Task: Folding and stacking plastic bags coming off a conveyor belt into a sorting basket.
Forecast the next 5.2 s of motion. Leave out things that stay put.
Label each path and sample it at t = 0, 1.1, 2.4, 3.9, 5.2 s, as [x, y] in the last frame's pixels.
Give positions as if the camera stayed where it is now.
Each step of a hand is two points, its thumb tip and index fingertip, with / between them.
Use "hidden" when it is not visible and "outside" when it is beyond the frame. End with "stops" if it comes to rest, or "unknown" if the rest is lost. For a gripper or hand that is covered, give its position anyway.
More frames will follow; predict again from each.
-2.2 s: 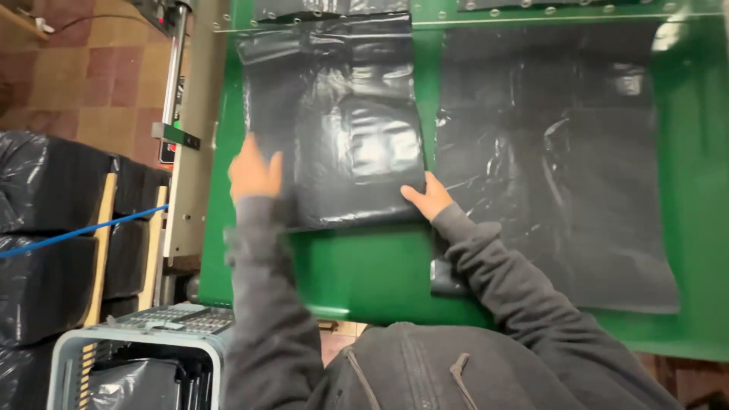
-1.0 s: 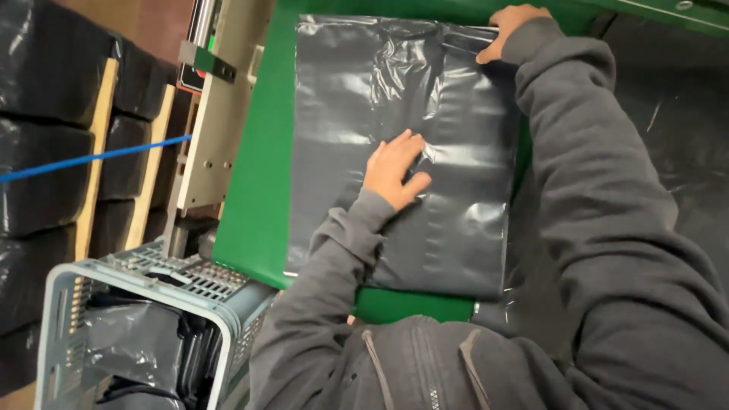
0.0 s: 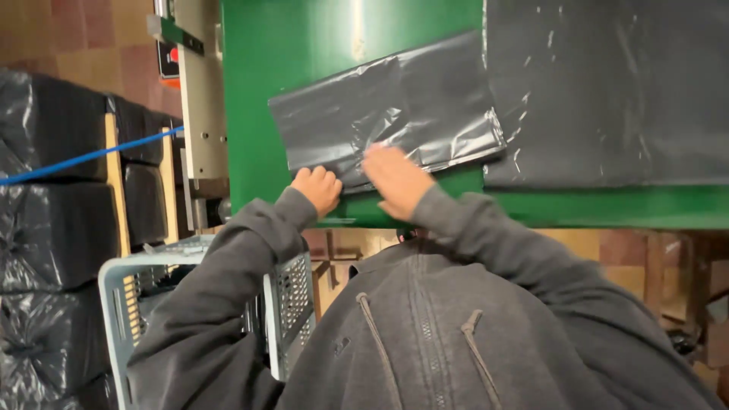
black plastic bag bundle: [387, 112] [403, 135] [412, 122] stops
black plastic bag bundle: [609, 91] [582, 77] [591, 64] [634, 108] [455, 104]
left hand: [335, 207]/[331, 189] [499, 147]/[482, 135] [602, 70]/[597, 46] [620, 179]/[610, 176] [423, 95]/[398, 85]
right hand: [388, 195]/[371, 159] outside outside [614, 188]/[627, 149] [523, 127]/[524, 125]

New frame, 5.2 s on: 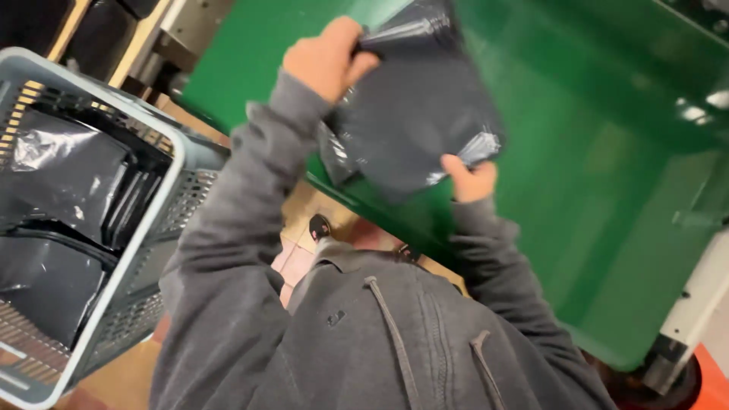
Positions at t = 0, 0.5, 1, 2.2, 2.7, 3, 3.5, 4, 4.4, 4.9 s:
black plastic bag bundle: [339, 154] [358, 171] [119, 272] hidden hidden hidden hidden hidden hidden hidden
black plastic bag bundle: [416, 108] [415, 148] [274, 214] [125, 306] hidden hidden hidden [144, 251] stops
black plastic bag bundle: hidden hidden hidden hidden hidden hidden [520, 6] [520, 6] [427, 137] [484, 171]
black plastic bag bundle: hidden hidden hidden hidden hidden hidden [670, 120] [670, 120] [614, 274] [659, 228]
left hand: [372, 60]/[354, 34] [354, 101]/[344, 95] outside [66, 291]/[29, 292] [367, 235]/[357, 248] [392, 216]/[374, 227] [369, 222]/[364, 216] [361, 213]/[372, 218] [362, 215]/[352, 221] [387, 267]/[400, 247]
right hand: [450, 161]/[454, 161] [398, 173]/[433, 149] [195, 257]/[231, 251] [278, 294]/[272, 288] [494, 294]/[487, 286] [540, 307]/[533, 299] [542, 337]/[543, 329] [559, 329]/[551, 318] [572, 347]/[568, 347] outside

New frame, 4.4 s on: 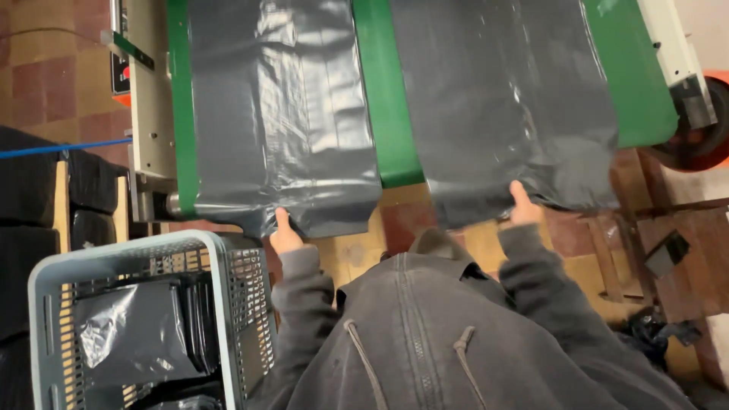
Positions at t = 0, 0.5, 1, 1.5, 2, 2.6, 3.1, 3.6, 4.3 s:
black plastic bag bundle: [285, 114] [296, 76] [273, 1] outside outside [275, 7] [290, 36] [308, 57] [350, 84]
black plastic bag bundle: [507, 108] [493, 49] [501, 26] stops
left hand: [281, 203]/[287, 219] [281, 197]/[276, 174] outside [210, 102]/[206, 113] outside outside [210, 36]/[170, 17] [278, 112]/[251, 58] [280, 50]/[310, 87]
right hand: [519, 179]/[524, 184] [626, 0]/outside [359, 72]/[364, 66] [372, 59]/[369, 54] outside outside [343, 55]/[347, 28] [346, 22]/outside [386, 115]/[379, 120]

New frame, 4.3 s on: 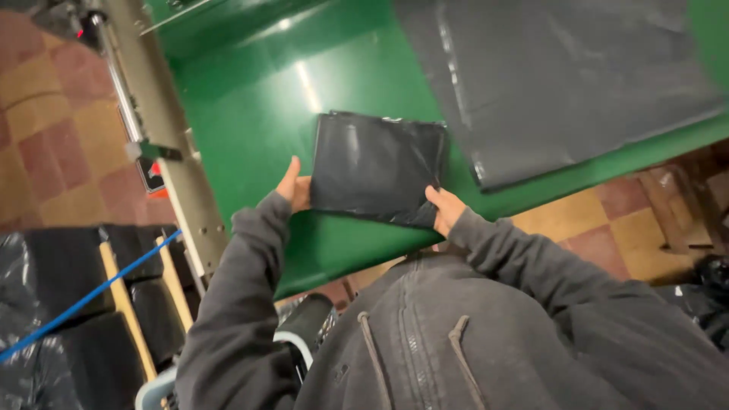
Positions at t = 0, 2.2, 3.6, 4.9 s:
black plastic bag bundle: [378, 167] [332, 158] [332, 158] [395, 159]
black plastic bag bundle: [558, 74] outside [571, 36] [394, 145]
left hand: [297, 154]/[336, 176] outside [497, 14]/[493, 48] [347, 130]/[323, 128]

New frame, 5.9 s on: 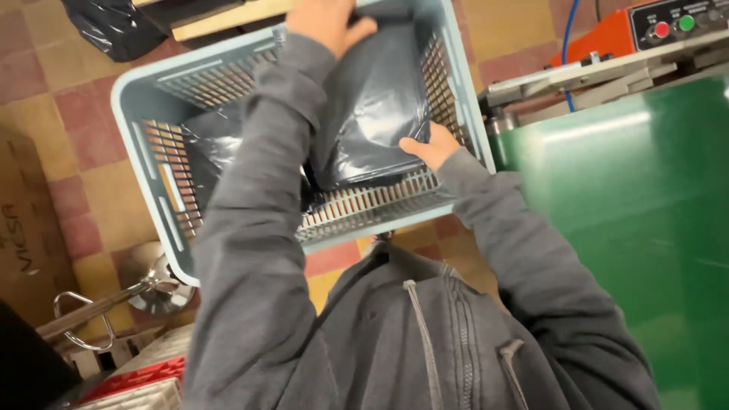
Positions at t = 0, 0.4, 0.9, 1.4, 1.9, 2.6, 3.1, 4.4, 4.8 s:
black plastic bag bundle: [367, 125] [349, 122] hidden hidden hidden hidden hidden hidden hidden
black plastic bag bundle: [370, 108] [353, 109] [372, 27] outside stops
left hand: [370, 34]/[343, 19] [385, 80]/[359, 33] outside [647, 227]/[653, 226] [614, 140]/[596, 137] [698, 128]/[690, 110] unknown
right hand: [406, 143]/[409, 130] [387, 140]/[412, 138] [526, 185]/[541, 170] [614, 323]/[607, 317] [631, 354]/[641, 352] [698, 406]/[697, 398] outside outside outside

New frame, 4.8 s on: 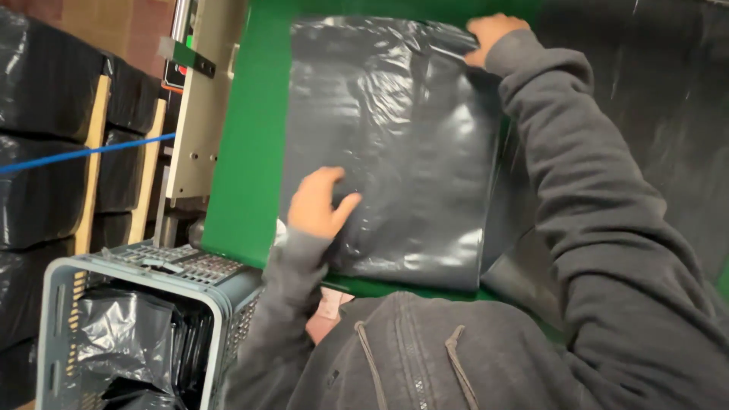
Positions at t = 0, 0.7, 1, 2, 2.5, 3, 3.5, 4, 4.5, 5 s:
black plastic bag bundle: [390, 154] [410, 227] [422, 228] [337, 233] stops
black plastic bag bundle: [649, 171] [649, 171] [649, 171] [535, 192] [562, 229] outside [579, 186] [582, 190] [592, 215] [595, 216]
left hand: [347, 196]/[340, 174] [346, 216]/[313, 196] [364, 287]/[357, 284] [462, 278]/[464, 248] [491, 239]/[496, 226] outside [519, 136]/[505, 141] [545, 143]/[540, 126] [477, 156]/[518, 158] [545, 279]/[541, 243]
right hand: [473, 58]/[478, 39] [488, 293]/[480, 283] [391, 316]/[387, 286] [670, 306]/[719, 284] outside outside outside [722, 101]/outside outside [674, 313]/[679, 310]

